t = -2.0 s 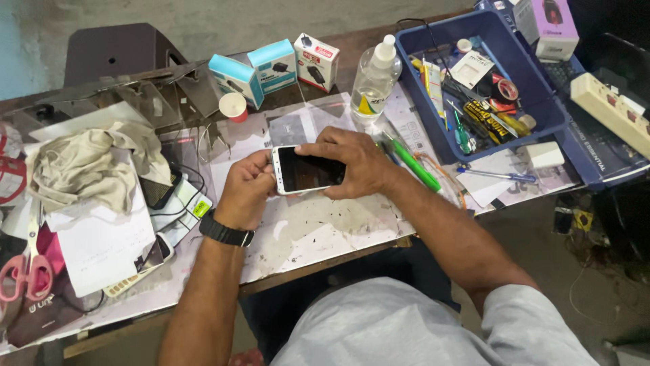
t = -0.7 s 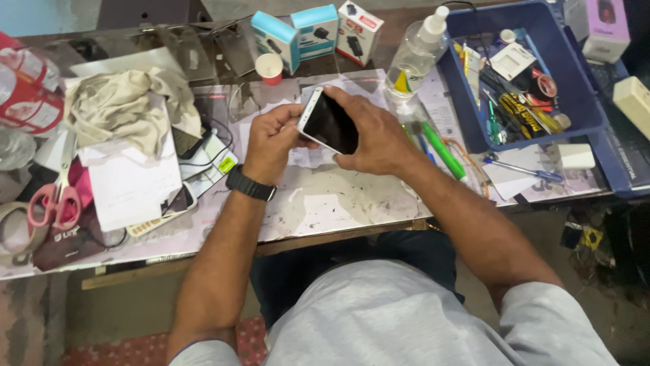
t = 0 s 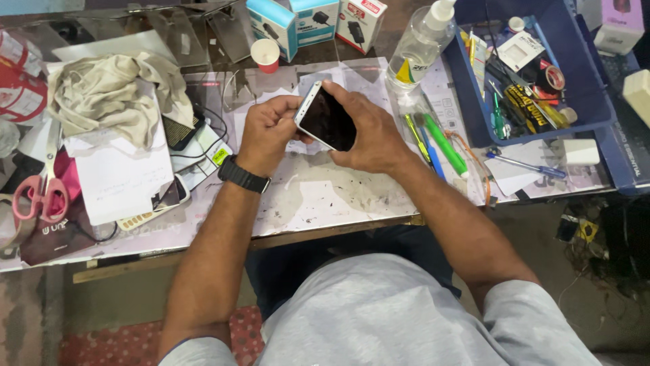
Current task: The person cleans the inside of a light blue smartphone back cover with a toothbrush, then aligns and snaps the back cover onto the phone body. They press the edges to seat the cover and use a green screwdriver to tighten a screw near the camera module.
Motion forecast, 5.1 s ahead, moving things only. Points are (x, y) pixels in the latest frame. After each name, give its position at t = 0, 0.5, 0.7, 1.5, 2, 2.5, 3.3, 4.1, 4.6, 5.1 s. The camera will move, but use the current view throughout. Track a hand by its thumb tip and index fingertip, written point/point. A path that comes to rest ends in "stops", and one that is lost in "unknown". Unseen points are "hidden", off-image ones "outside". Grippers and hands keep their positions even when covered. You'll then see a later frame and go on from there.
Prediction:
right hand: (334, 153)/(328, 81) (320, 159)/(333, 79) (317, 159)/(334, 80) (318, 159)/(335, 82) (316, 159)/(338, 81) (314, 158)/(338, 80) (314, 159)/(341, 81) (314, 159)/(341, 82) (311, 156)/(341, 78) (310, 154)/(345, 77)

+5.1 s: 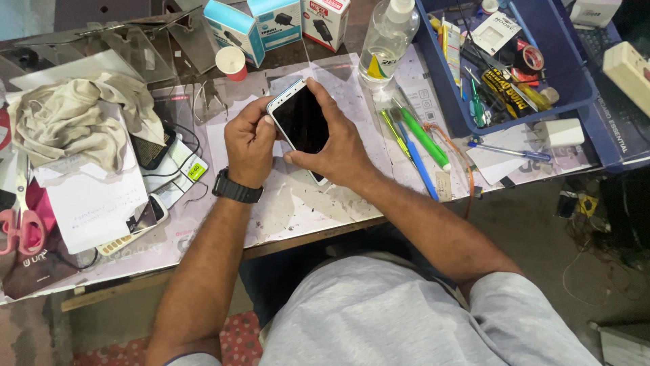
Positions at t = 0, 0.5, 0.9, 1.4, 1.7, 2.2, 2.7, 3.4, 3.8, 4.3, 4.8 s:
white smartphone with light blue back cover: (304, 126) (305, 126) (304, 126) (308, 126) (308, 127) (319, 114) (317, 116) (315, 118) (300, 137) (295, 138) (291, 135)
left hand: (271, 115)/(281, 102) (276, 123)/(282, 101) (276, 126)/(283, 108) (280, 124)/(287, 107) (279, 121)/(284, 101) (306, 147)/(309, 111) (307, 145)/(314, 122) (304, 144)/(302, 103) (299, 171)/(286, 94) (299, 170)/(284, 93) (304, 165)/(285, 97)
right hand: (288, 159)/(314, 78) (289, 159)/(315, 78) (292, 160)/(314, 80) (293, 160)/(315, 80) (290, 159)/(315, 78) (310, 122)/(329, 69) (300, 138)/(329, 64) (305, 142)/(325, 73) (308, 179)/(300, 109) (314, 179)/(299, 105) (309, 169)/(292, 101)

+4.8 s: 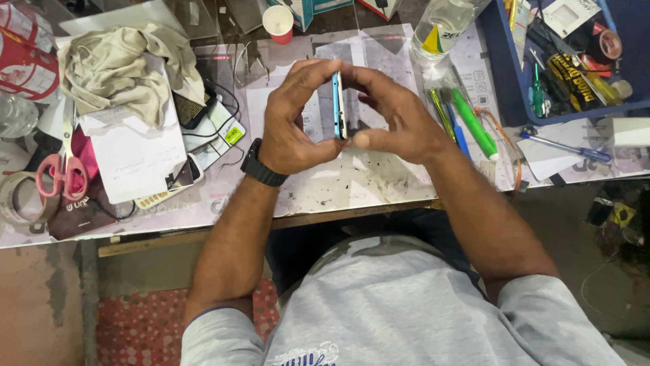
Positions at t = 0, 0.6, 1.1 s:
right hand: (353, 143)/(342, 69) (353, 125)/(339, 81) (354, 123)/(337, 82)

